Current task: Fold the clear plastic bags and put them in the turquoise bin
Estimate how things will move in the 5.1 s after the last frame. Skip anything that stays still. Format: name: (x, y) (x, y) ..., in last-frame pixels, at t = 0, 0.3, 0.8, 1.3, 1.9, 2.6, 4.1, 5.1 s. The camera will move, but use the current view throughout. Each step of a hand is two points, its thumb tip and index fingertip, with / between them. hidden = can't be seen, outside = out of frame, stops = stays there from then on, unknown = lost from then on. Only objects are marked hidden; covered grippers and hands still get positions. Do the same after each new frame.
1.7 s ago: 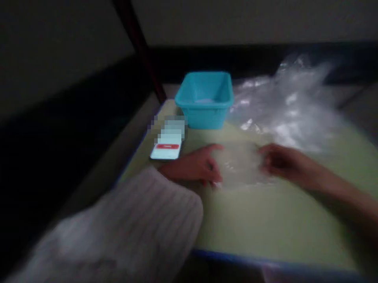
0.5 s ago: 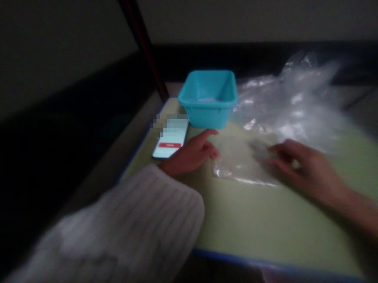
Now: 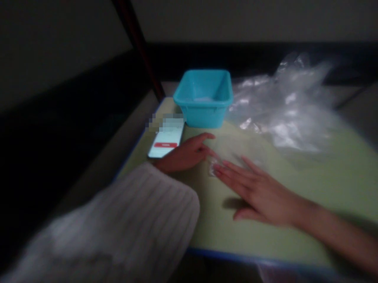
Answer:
left hand: (211, 152)/(216, 141) (211, 153)/(216, 140) (211, 153)/(216, 141) (213, 154)/(217, 143) (213, 162)/(214, 146) (216, 168)/(217, 151) (206, 149)/(209, 144) (227, 161)/(232, 154)

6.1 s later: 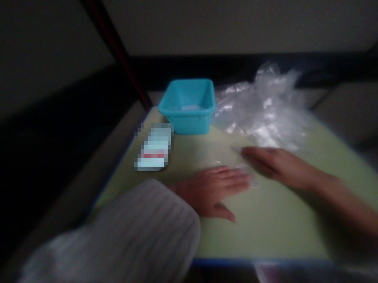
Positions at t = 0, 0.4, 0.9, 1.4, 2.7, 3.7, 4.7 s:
clear plastic bag: (226, 164) (230, 166) (226, 166) (228, 166) (235, 155) (227, 174) (229, 181)
left hand: (238, 221)/(253, 187) (230, 186)/(234, 161) (223, 186)/(220, 156) (224, 188)/(221, 152) (207, 170)/(214, 166) (216, 162)/(211, 158) (195, 147)/(189, 138)
right hand: (253, 161)/(241, 153) (245, 168)/(234, 151) (238, 184)/(233, 151) (245, 178)/(236, 147) (265, 162)/(257, 163) (246, 154)/(252, 159) (256, 173)/(245, 161)

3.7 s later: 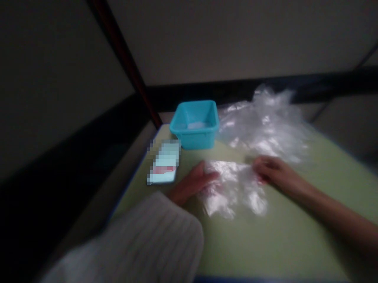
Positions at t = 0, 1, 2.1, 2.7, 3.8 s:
left hand: (221, 175)/(217, 171) (201, 161)/(196, 152) (205, 170)/(207, 170) (206, 169)/(207, 172) (224, 182)/(231, 181)
right hand: (250, 167)/(256, 172) (261, 186)/(250, 174) (253, 204)/(242, 165) (250, 202)/(239, 165) (252, 219)/(234, 176)

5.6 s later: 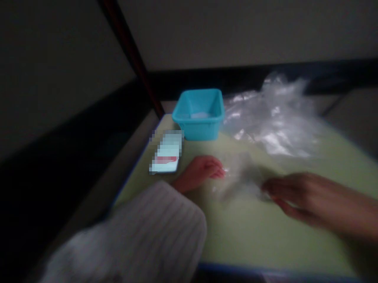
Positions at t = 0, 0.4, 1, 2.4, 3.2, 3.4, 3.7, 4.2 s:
clear plastic bag: (237, 178) (238, 179) (237, 177) (234, 167) (232, 164) (232, 164) (231, 165) (237, 164)
left hand: (222, 169)/(222, 170) (221, 169)/(222, 170) (214, 163)/(216, 165) (209, 164)/(212, 164) (209, 164)/(211, 158) (209, 164)/(211, 158) (209, 164)/(212, 158) (243, 176)/(244, 158)

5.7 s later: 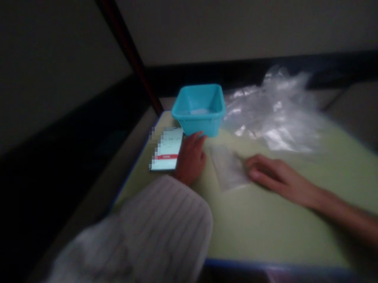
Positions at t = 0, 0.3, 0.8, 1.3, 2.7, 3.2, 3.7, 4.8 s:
left hand: (202, 152)/(208, 138) (224, 171)/(224, 150) (231, 181)/(225, 154) (231, 178)/(229, 153) (235, 184)/(227, 156) (238, 187)/(226, 158) (232, 184)/(221, 152) (233, 185)/(222, 155)
right hand: (251, 172)/(247, 171) (250, 207)/(231, 177) (253, 224)/(233, 180) (256, 225)/(236, 179) (246, 186)/(233, 158) (237, 184)/(229, 157) (257, 187)/(252, 189) (266, 190)/(261, 193)

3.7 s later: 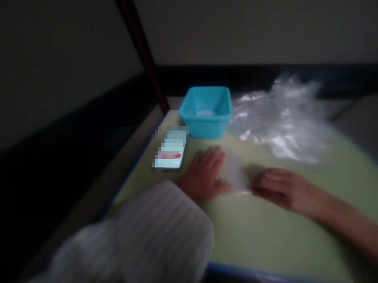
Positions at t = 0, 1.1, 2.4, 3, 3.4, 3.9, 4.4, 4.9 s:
left hand: (233, 189)/(224, 155) (234, 190)/(224, 158) (234, 190)/(224, 158) (225, 199)/(220, 153) (227, 187)/(221, 153) (227, 189)/(221, 155) (229, 184)/(233, 172) (227, 194)/(230, 181)
right hand: (259, 193)/(253, 195) (267, 198)/(261, 200) (259, 201)/(251, 198) (261, 202)/(250, 195) (263, 191)/(260, 194) (259, 193)/(258, 197) (260, 192)/(248, 189) (261, 185)/(258, 187)

